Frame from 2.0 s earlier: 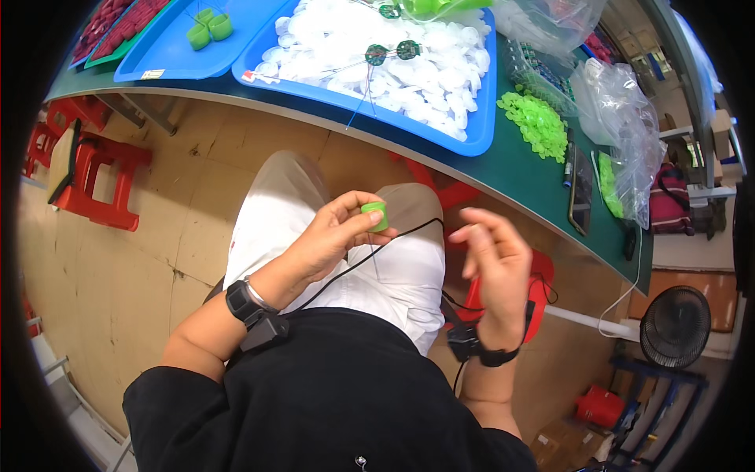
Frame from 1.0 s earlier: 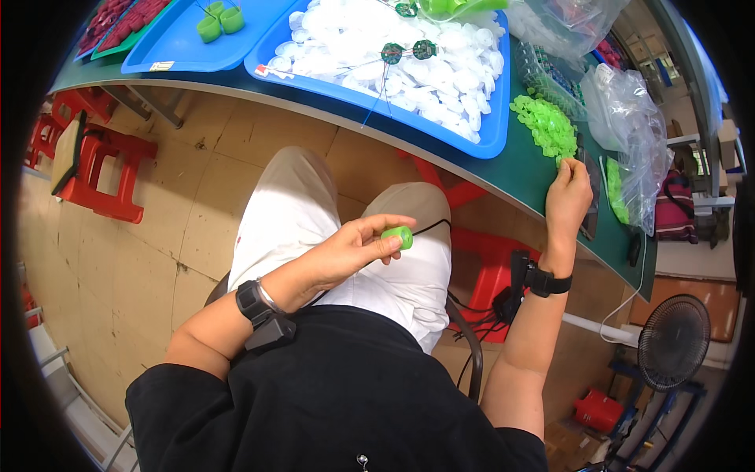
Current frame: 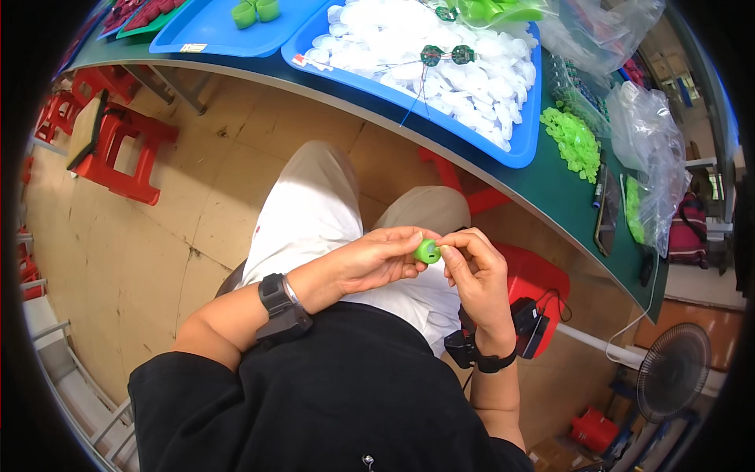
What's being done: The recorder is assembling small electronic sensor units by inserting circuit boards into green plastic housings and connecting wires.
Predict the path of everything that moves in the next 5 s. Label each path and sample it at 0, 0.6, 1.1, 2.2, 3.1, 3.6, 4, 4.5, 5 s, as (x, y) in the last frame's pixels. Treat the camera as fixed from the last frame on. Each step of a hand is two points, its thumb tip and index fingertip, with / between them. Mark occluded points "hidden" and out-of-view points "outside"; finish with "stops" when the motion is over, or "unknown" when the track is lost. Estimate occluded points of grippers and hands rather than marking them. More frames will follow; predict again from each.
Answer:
left hand: (418, 231)/(441, 240) (415, 232)/(436, 236) (415, 233)/(435, 236) (418, 237)/(434, 250) (417, 243)/(431, 253) (421, 247)/(430, 238) (422, 258)/(427, 247) (408, 230)/(428, 240) (406, 230)/(428, 241)
right hand: (446, 248)/(441, 246) (442, 244)/(437, 241) (442, 244)/(440, 236) (439, 259)/(439, 247) (431, 259)/(424, 249) (437, 258)/(440, 252) (437, 262)/(438, 259) (434, 253)/(428, 252) (435, 251)/(434, 243)

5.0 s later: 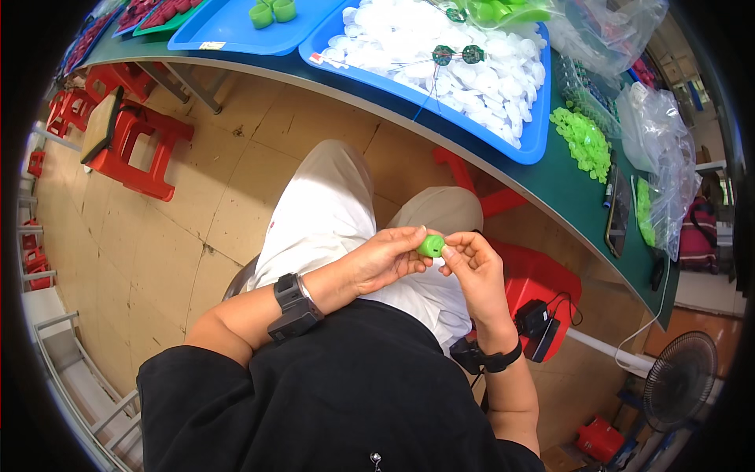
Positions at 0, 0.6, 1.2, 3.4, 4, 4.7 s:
green plastic housing: (432, 245) (434, 251) (425, 250) (272, 28) stops
green plastic housing: hidden hidden hidden hidden (547, 28) (455, 251)
round circuit board with wires: (472, 54) (472, 54) (472, 54) (531, 73) (553, 150) (454, 249)
left hand: (419, 227)/(440, 238) (429, 238)/(448, 238) (419, 218)/(433, 252) (497, 13)/(494, 11) (555, 45)/(567, 23) (449, 265)/(468, 239)
right hand: (447, 248)/(446, 240) (444, 253)/(440, 240) (443, 256)/(444, 248) (536, 81)/(533, 68) (575, 163)/(565, 140) (469, 256)/(466, 244)

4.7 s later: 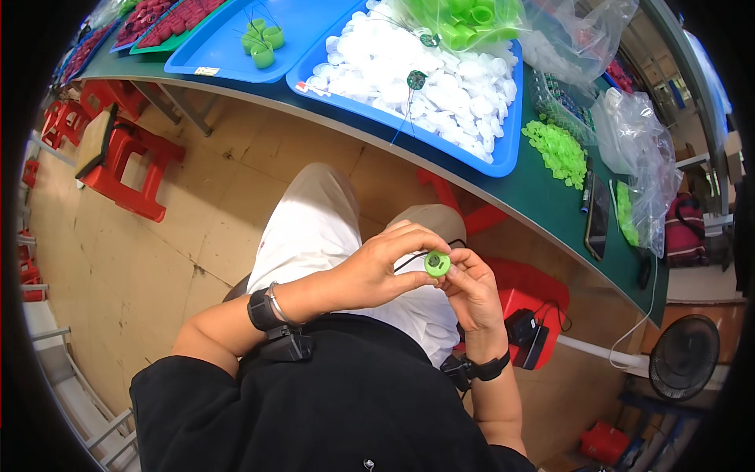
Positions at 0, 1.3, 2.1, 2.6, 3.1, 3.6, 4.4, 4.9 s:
green plastic housing: (436, 263) (433, 275) (423, 258) (412, 255) (418, 258) (420, 265) (423, 271) (420, 280)
small green plastic button: hidden hidden hidden hidden (575, 179) (433, 262) (435, 267) (429, 277)
left hand: (430, 276)/(447, 251) (426, 285)/(440, 267) (422, 272)/(430, 247) (415, 264)/(422, 247) (419, 269)/(429, 245) (418, 270)/(433, 250) (417, 267)/(430, 265) (414, 276)/(427, 276)
right hand: (450, 267)/(447, 256) (447, 268)/(439, 251) (440, 262)/(426, 245) (562, 179)/(565, 173) (577, 184)/(572, 179) (439, 263)/(435, 261) (439, 267)/(437, 267) (434, 273)/(435, 268)

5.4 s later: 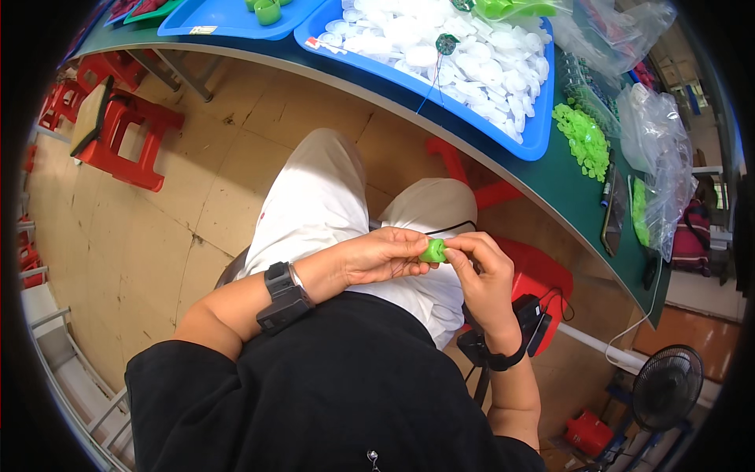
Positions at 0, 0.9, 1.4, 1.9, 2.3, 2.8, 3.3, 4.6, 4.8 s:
green plastic housing: (432, 250) (430, 255) (430, 261) (419, 284) (427, 264) (424, 267) (423, 263) (406, 131) outside
left hand: (423, 238)/(439, 250) (418, 240)/(432, 257) (424, 249)/(438, 258) (417, 280)/(427, 284) (418, 259)/(433, 257) (419, 275)/(433, 259) (419, 264)/(432, 259) (403, 149)/(420, 99) outside
right hand: (451, 250)/(450, 245) (449, 256)/(447, 245) (443, 261)/(445, 252) (428, 283)/(425, 275) (443, 262)/(437, 249) (439, 271)/(442, 267) (434, 266)/(434, 261) (469, 205)/(465, 197) (485, 72)/(483, 56)

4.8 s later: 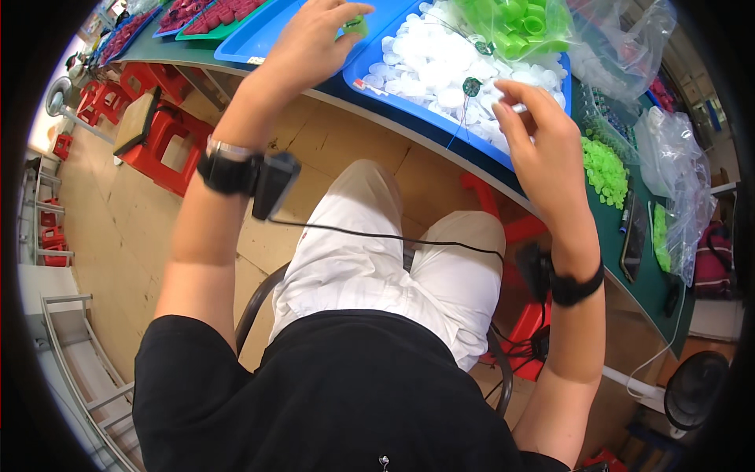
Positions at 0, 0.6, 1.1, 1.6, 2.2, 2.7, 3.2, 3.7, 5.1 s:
green plastic housing: hidden hidden hidden (549, 116) (476, 254) (479, 275) (475, 289) (469, 280) (465, 288)
round circuit board with wires: (471, 86) (522, 94) (569, 144) (546, 204) (505, 249) (478, 276) hidden hidden hidden
left hand: (358, 28)/(374, 1) (517, 34)/(518, 27) (508, 42)/(505, 45) (557, 132)/(557, 105) (474, 271)/(486, 240) (474, 294)/(500, 260) (465, 295)/(494, 274) (458, 292)/(488, 264) (459, 298)/(483, 273)
right hand: (505, 112)/(503, 97) (527, 96)/(521, 91) (587, 145)/(575, 136) (563, 216)/(557, 194) (496, 264)/(494, 251) (491, 272)/(488, 261) (489, 280)/(485, 261) (485, 274)/(477, 258) (481, 282)/(463, 261)

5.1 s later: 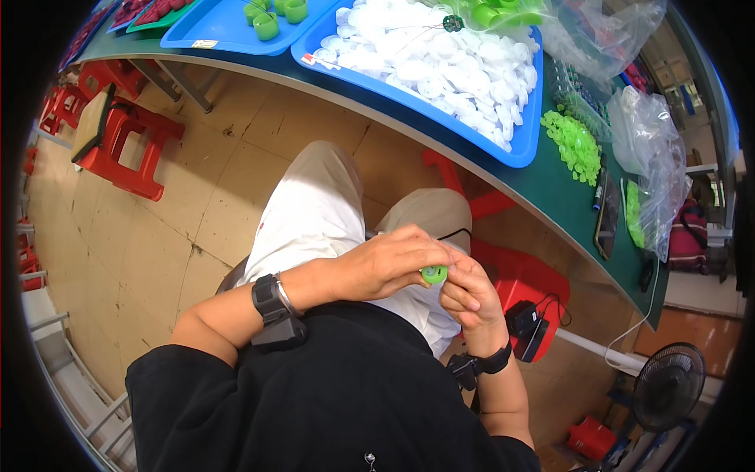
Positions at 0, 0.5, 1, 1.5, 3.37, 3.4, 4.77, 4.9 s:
green plastic housing: (433, 273) (431, 260) (431, 268) (427, 258) (424, 253) (424, 253) (422, 267) (421, 264)
small green plastic button: hidden hidden hidden hidden (437, 248) (437, 249) (428, 261) (430, 257)
left hand: (427, 284)/(451, 257) (426, 274)/(446, 246) (424, 276)/(443, 252) (424, 276)/(439, 242) (426, 267)/(442, 242) (427, 267)/(442, 243) (423, 255)/(440, 263) (420, 247)/(437, 261)

